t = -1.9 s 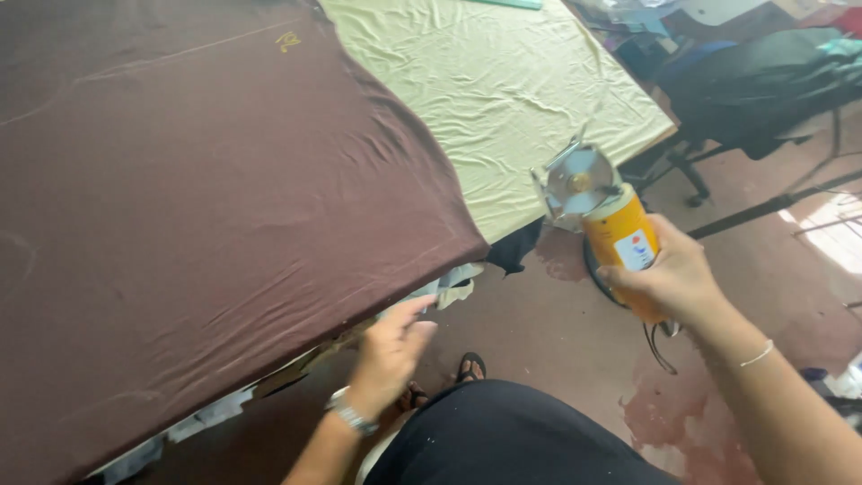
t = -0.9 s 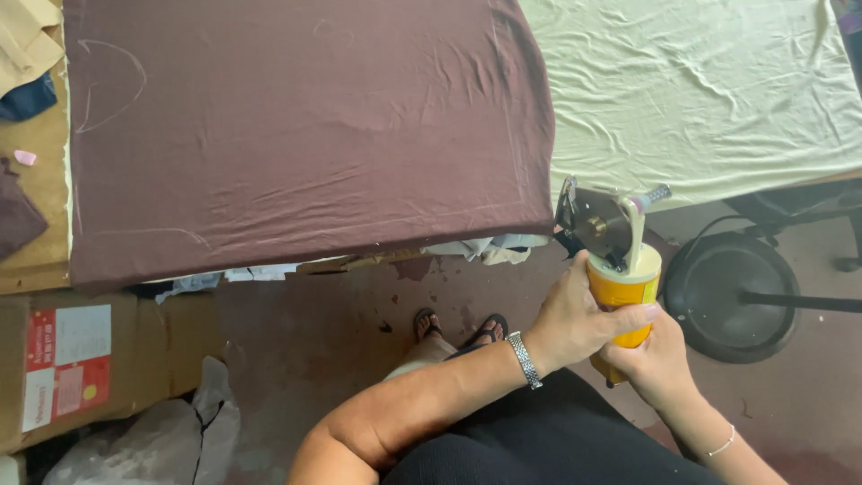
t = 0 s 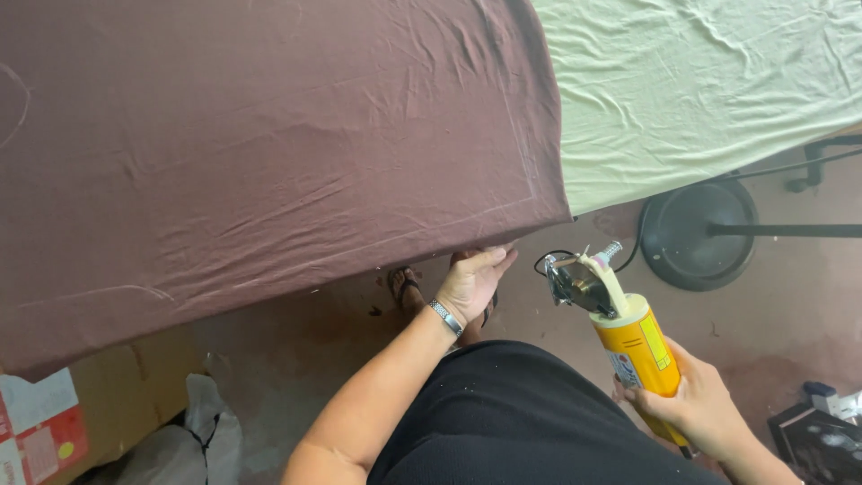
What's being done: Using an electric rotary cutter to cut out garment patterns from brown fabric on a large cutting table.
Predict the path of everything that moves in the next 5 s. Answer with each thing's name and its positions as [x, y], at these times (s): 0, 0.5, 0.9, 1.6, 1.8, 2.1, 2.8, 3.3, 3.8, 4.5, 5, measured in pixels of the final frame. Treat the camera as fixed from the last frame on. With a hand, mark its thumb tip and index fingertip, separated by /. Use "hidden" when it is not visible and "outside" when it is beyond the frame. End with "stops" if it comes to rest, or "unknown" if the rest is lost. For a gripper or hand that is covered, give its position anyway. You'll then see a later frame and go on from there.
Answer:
yellow electric rotary cutter: [626, 337] [625, 338] [625, 339] [612, 329] [611, 327] [608, 319] [603, 294] [594, 275] [591, 261] [589, 241] [580, 212]
left hand: [501, 253]/[480, 265] [521, 242]/[517, 255] [522, 244]/[522, 248] [537, 244]/[527, 254] [537, 244]/[517, 269] [537, 243]/[518, 268] [536, 244]/[520, 269] [534, 245]/[527, 260] [491, 253]/[482, 240] [472, 223]/[450, 129] [470, 223]/[449, 129]
right hand: [629, 389]/[628, 351] [617, 387]/[639, 346] [617, 391]/[636, 362] [599, 383]/[629, 341] [599, 382]/[628, 339] [593, 371]/[621, 334] [585, 348]/[613, 314] [577, 327]/[605, 294] [573, 315]/[600, 286] [572, 289]/[598, 270] [563, 260]/[589, 244]

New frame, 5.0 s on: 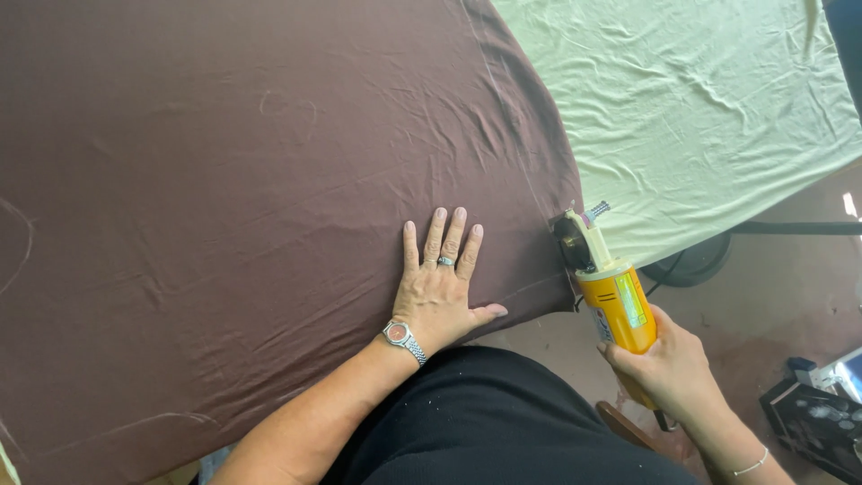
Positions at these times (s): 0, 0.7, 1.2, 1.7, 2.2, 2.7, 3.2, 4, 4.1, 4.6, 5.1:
yellow electric rotary cutter: [612, 294] [597, 259] [584, 221] [574, 189] [563, 159] [547, 121] [530, 77] [499, 2] outside outside outside
left hand: [506, 309]/[479, 225] [497, 314]/[479, 236] [486, 292]/[475, 227] [483, 123]/[492, 52] [476, 115]/[480, 32] [449, 60]/outside [424, 5]/outside outside outside outside outside
right hand: [604, 347]/[622, 322] [587, 307]/[608, 285] [579, 270]/[593, 248] [570, 237]/[580, 220] [550, 207]/[576, 188] [535, 168]/[561, 154] [523, 125]/[544, 112] [494, 50]/[515, 50] [491, 42]/[514, 44] [470, 5]/[502, 1] outside

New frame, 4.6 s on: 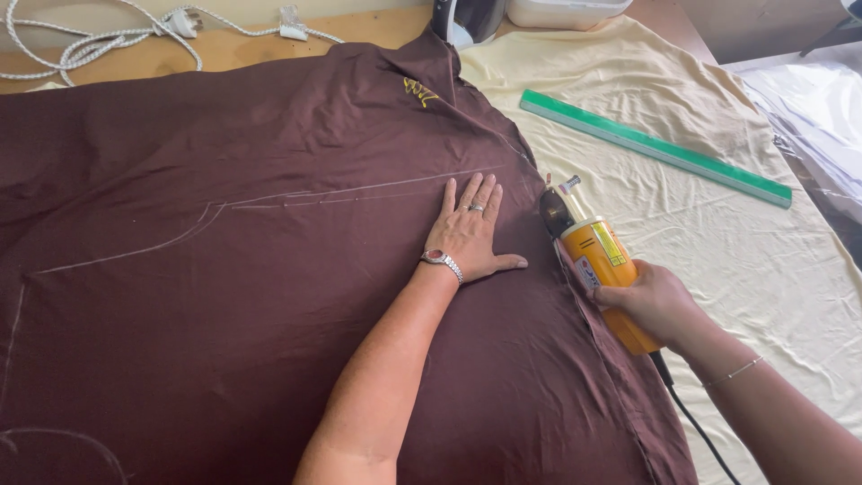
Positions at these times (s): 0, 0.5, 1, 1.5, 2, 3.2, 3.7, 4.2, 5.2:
yellow electric rotary cutter: [594, 253] [575, 214] [559, 183] [563, 173] [635, 225] hidden outside outside outside
left hand: [528, 263]/[499, 186] [525, 261]/[498, 187] [524, 261]/[495, 187] [526, 262]/[495, 187] [527, 264]/[494, 187] outside outside outside outside
right hand: [589, 299]/[609, 287] [559, 253]/[588, 244] [542, 219]/[575, 214] [553, 210]/[584, 204] [653, 261]/[648, 254] unknown

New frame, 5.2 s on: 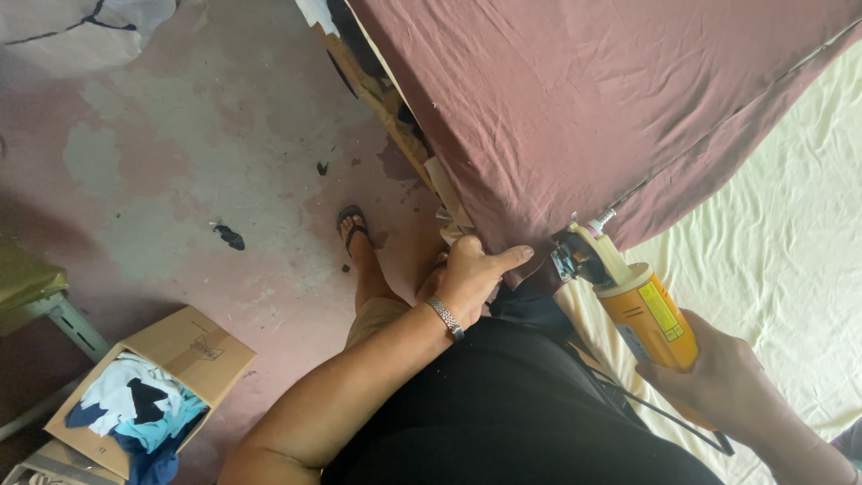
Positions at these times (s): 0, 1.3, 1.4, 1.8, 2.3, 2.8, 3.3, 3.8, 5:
yellow electric rotary cutter: [640, 313] [584, 217] [579, 207] [560, 172] [528, 123] [515, 105] [498, 88] [477, 46] outside
long brown and yellow fabric strip: [444, 162] [477, 181] [475, 177] [470, 160] [467, 142] [428, 95] [407, 81] [405, 72] [380, 35]
left hand: [533, 248]/[502, 270] [533, 255]/[524, 253] [531, 255]/[523, 249] [527, 254]/[525, 231] [522, 256]/[521, 234] [407, 101]/[404, 74] [412, 79]/[408, 74] [408, 75]/[413, 66] [383, 58]/[401, 51]
right hand: [642, 363]/[656, 326] [584, 268]/[600, 228] [576, 258]/[596, 224] [559, 224]/[575, 202] [526, 177]/[547, 155] [515, 156]/[533, 136] [491, 137]/[514, 122] [467, 100]/[493, 79] outside

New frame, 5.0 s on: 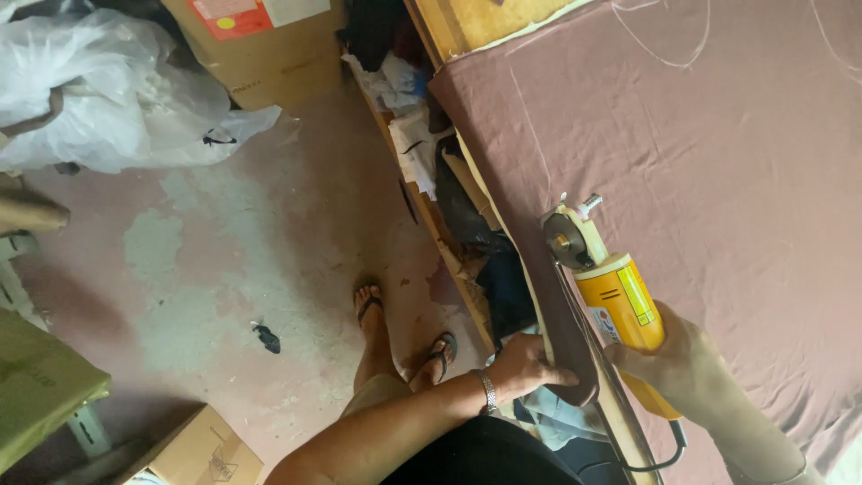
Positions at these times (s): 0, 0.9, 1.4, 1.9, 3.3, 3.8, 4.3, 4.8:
yellow electric rotary cutter: [614, 294] [611, 334] [563, 318] [546, 299] [584, 216] [580, 176] [569, 128] [555, 89]
long brown and yellow fabric strip: [566, 344] [496, 241] [498, 234] [491, 228] [499, 211] [504, 193] [507, 185] [493, 173]
left hand: [577, 380]/[579, 357] [525, 234]/[485, 241] [512, 227]/[474, 223] [511, 222]/[474, 216] [502, 227]/[467, 222] [505, 231]/[469, 222] [504, 233]/[484, 230] [475, 222]/[469, 217]
right hand: [609, 348]/[625, 320] [599, 379]/[619, 355] [535, 343]/[553, 349] [505, 314]/[532, 329] [560, 251]/[587, 255] [560, 215]/[596, 207] [557, 171]/[582, 165] [539, 130]/[568, 122]

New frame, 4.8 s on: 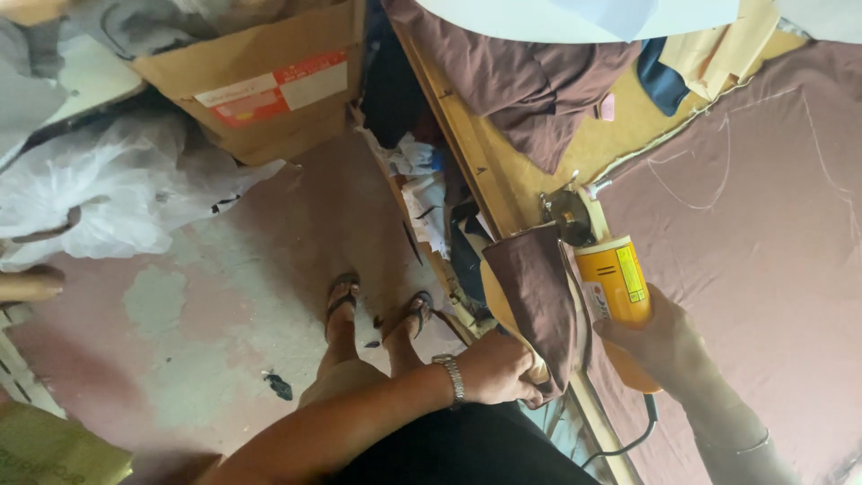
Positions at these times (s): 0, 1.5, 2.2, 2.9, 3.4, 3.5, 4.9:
yellow electric rotary cutter: [609, 276] [554, 345] [536, 298] [537, 284] [553, 268] [555, 267] [625, 211]
long brown and yellow fabric strip: [536, 310] outside stops
left hand: [540, 401]/[531, 387] [553, 202]/[579, 205] [602, 165]/[596, 179] [597, 164]/[589, 174] [600, 161]/[580, 171] [600, 159]/[581, 169] [584, 176]/[574, 175]
right hand: [600, 325]/[619, 301] [523, 372]/[535, 374] [498, 298]/[514, 324] [498, 277]/[516, 307] [515, 258]/[529, 291] [517, 257]/[530, 290] [585, 198]/[598, 237]

